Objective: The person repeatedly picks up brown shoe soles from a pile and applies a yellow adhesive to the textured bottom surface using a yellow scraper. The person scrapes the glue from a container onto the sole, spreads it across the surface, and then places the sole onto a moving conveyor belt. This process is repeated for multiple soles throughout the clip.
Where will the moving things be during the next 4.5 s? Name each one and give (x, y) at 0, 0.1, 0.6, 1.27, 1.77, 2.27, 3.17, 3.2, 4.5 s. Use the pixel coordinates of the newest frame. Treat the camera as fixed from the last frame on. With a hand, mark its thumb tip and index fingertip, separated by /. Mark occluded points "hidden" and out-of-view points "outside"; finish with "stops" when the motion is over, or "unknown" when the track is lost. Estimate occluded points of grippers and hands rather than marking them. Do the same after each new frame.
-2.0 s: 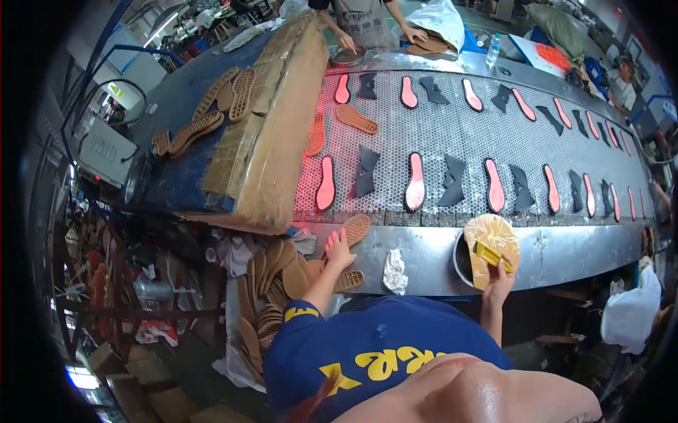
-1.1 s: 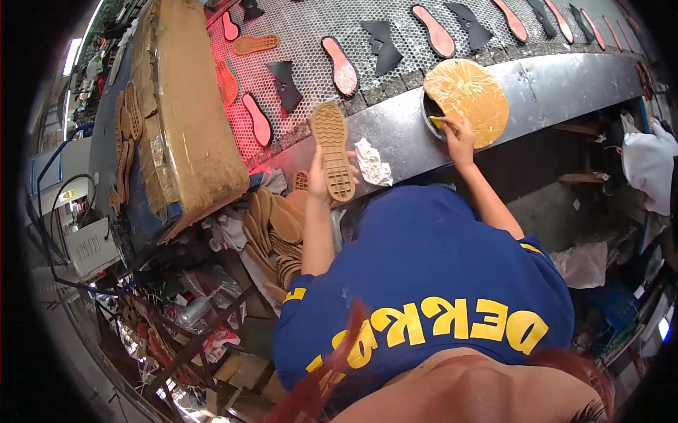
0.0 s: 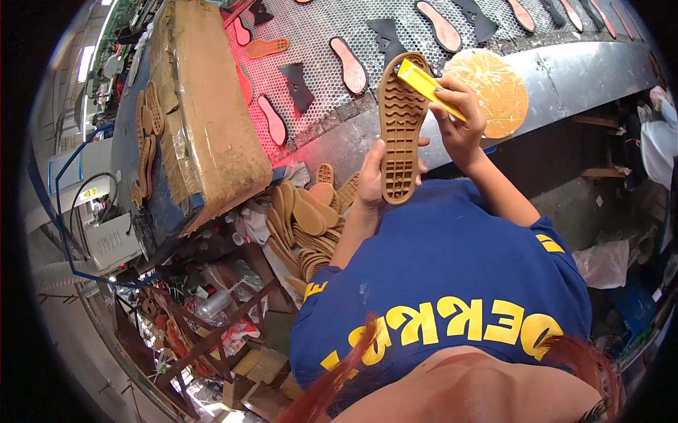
yellow glue brush: (426, 86) (424, 88) (398, 133) (395, 163) (399, 165) (467, 114) (466, 97) (461, 99) (389, 141)
brown shoe sole: (402, 129) (402, 129) (389, 124) (382, 116) (393, 124) (343, 115) (345, 144) (346, 143) (358, 146)
left hand: (375, 137)/(414, 131) (368, 137)/(411, 127) (340, 131)/(387, 114) (336, 120)/(385, 102) (341, 120)/(389, 105) (354, 125)/(344, 99) (376, 160)/(340, 116) (378, 160)/(342, 116) (356, 134)/(355, 107)
right hand: (427, 104)/(438, 92) (425, 109)/(437, 95) (411, 156)/(415, 134) (410, 182)/(414, 163) (425, 165)/(421, 157) (472, 120)/(469, 114) (476, 114)/(475, 106) (471, 119)/(472, 111) (391, 174)/(400, 152)

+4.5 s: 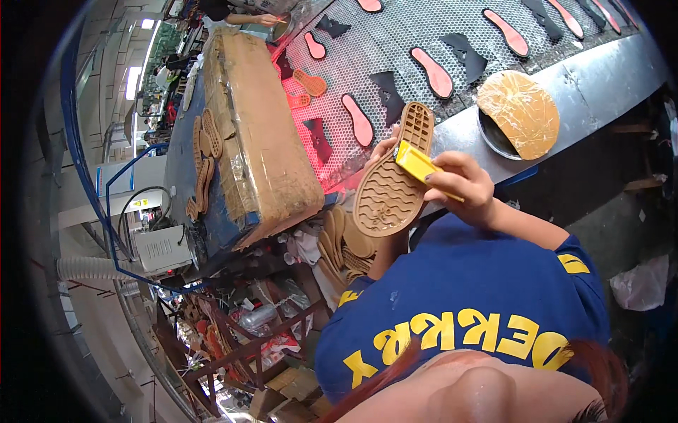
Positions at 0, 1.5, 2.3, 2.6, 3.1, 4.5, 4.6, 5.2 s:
yellow glue brush: (422, 167) (400, 192) (409, 117) (383, 169) (367, 139) (473, 130) (472, 130) (506, 126)
brown shoe sole: (397, 172) (424, 174) (392, 174) (384, 172) (380, 157) hidden hidden hidden
left hand: (395, 162)/(394, 138) (444, 175)/(439, 145) (358, 149)/(397, 130) (349, 145)/(385, 123) (348, 130)/(376, 113) (321, 244)/(305, 246) (329, 250)/(313, 253) (374, 235)/(353, 227)
right hand: (425, 197)/(431, 177) (424, 218)/(421, 199) (434, 123)/(423, 116) (404, 166)/(394, 166) (392, 136)/(372, 135) (485, 122)/(483, 119) (484, 122)/(482, 119) (518, 118)/(515, 115)

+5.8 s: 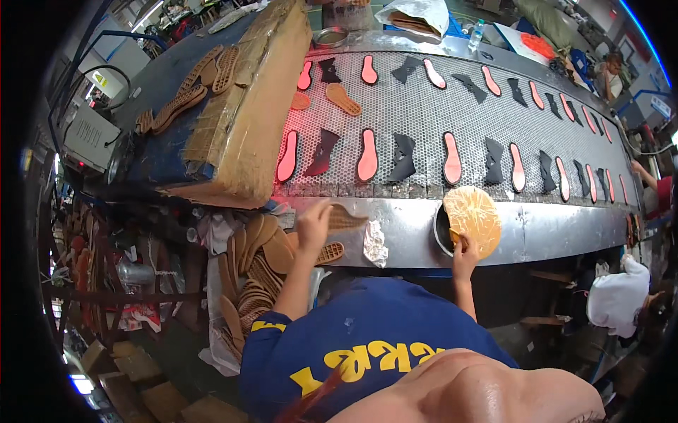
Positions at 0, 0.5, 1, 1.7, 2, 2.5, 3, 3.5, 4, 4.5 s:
yellow glue brush: (457, 238) (456, 239) (455, 236) (452, 233) (467, 218) (455, 195) (437, 192) (412, 207) (396, 233) (392, 239)
brown shoe sole: (341, 218) (352, 226) (365, 207) (346, 207) (387, 213) (407, 218) (410, 221) (395, 205) (389, 204) (388, 207)
left hand: (328, 208)/(328, 202) (359, 223)/(353, 217) (368, 210)/(364, 208) (338, 191)/(358, 202) (373, 205)/(397, 209) (386, 203)/(420, 212) (388, 203)/(422, 216) (364, 185)/(404, 196) stops
right hand: (461, 240)/(463, 234) (453, 242)/(453, 236) (455, 239)/(457, 234) (460, 234)/(460, 231) (480, 220)/(476, 214) (457, 211)/(461, 204) (433, 212)/(442, 203) (422, 227)/(427, 218) (406, 252)/(411, 244) (407, 256)/(412, 248)

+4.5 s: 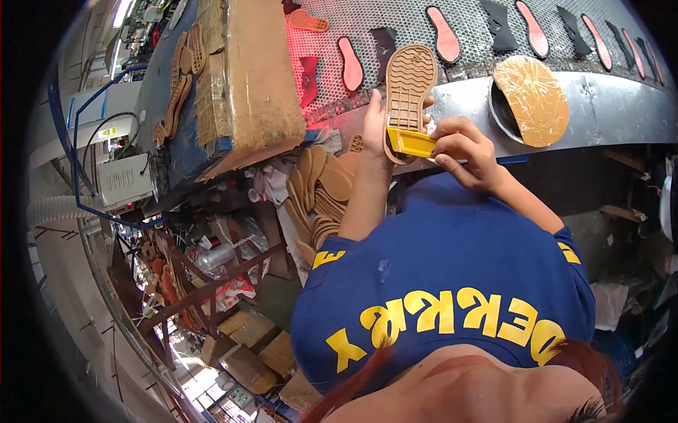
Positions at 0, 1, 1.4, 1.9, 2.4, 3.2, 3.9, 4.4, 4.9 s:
yellow glue brush: (413, 143) (438, 146) (511, 122) (499, 112) (486, 104) (437, 111) (411, 128) (391, 152) (394, 155)
brown shoe sole: (408, 104) (443, 124) (378, 103) (370, 119) (374, 124) (388, 125) (398, 119) (409, 122) (425, 126)
left hand: (371, 90)/(419, 83) (426, 97)/(459, 108) (392, 122)/(381, 79) (389, 137)/(355, 94) (408, 140)/(361, 97) (436, 134)/(411, 85) (385, 98)/(398, 75) (442, 140)/(436, 90) (432, 143)/(432, 98)
right hand: (436, 158)/(440, 148) (467, 138)/(469, 135) (522, 118)/(519, 115) (503, 122)/(501, 117) (507, 124)/(504, 112) (442, 154)/(451, 129) (420, 175)/(430, 144) (412, 202)/(414, 172) (420, 201)/(419, 174)

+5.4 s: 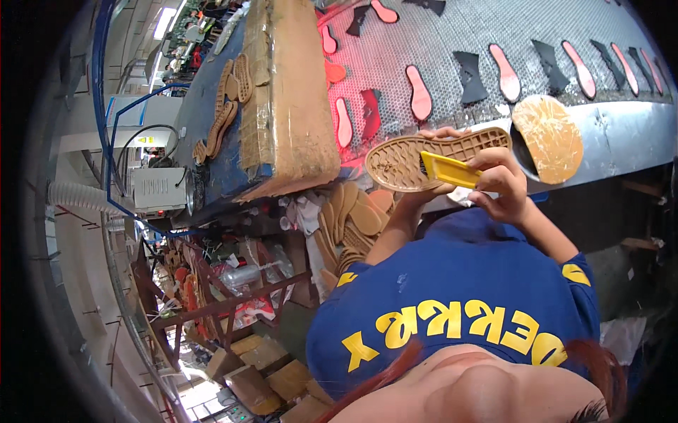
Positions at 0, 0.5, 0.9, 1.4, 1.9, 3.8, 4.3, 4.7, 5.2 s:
yellow glue brush: (451, 170) (493, 124) (461, 123) (476, 118) (460, 130) (463, 145) (454, 189) (454, 155) (450, 172)
brown shoe sole: (436, 160) (412, 152) (433, 159) (435, 160) (430, 165) (347, 165) (350, 152) (357, 153) (371, 151)
crumpled white rag: (461, 196) (461, 196) (461, 196) (461, 196) (461, 196) (453, 155) (415, 192) (418, 148) (423, 162)
left hand: (450, 187)/(439, 134) (383, 130)/(430, 116) (398, 135)/(448, 130) (405, 131)/(453, 127) (405, 137)/(447, 133) (379, 169)/(326, 151) (394, 167)/(336, 136) (313, 191)/(330, 134) (339, 183)/(344, 137)
right hand: (467, 192)/(478, 182) (508, 133)/(507, 120) (476, 142)/(477, 134) (476, 123)/(478, 111) (456, 141)/(450, 125) (454, 153)/(456, 144) (426, 182)/(429, 169) (429, 138)/(426, 128) (434, 160)/(416, 153)

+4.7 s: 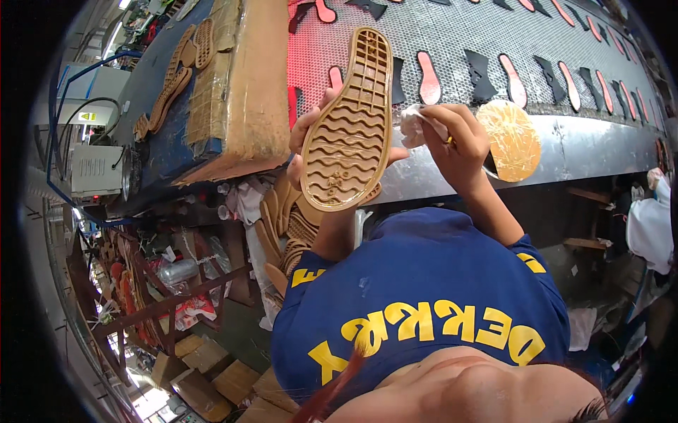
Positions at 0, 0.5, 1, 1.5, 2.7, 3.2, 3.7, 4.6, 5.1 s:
yellow glue brush: (449, 140) (441, 156) (449, 149) (462, 145) (450, 140) (487, 142) (505, 155) (508, 159) (490, 153)
brown shoe sole: (352, 122) (367, 122) (383, 97) (390, 70) (352, 50) stops
crumpled white rag: (414, 127) (414, 144) (429, 119) (436, 122) (424, 143) stops
brown shoe sole: hidden hidden hidden hidden hidden hidden hidden (339, 201) (369, 165)
left hand: (283, 165)/(315, 99) (319, 157)/(330, 105) (360, 128)/(357, 79) (380, 100)/(371, 58) (371, 134)/(350, 117) (357, 196)/(337, 168) (326, 188)/(314, 172) (337, 143)/(332, 128) (378, 179)/(371, 157)
right hand: (422, 120)/(426, 108) (422, 143)/(410, 133) (438, 138)/(425, 124) (439, 142)/(435, 121) (446, 141)/(442, 132) (481, 138)/(478, 130) (514, 141)/(505, 134) (516, 146)/(509, 141) (494, 149)/(491, 143)

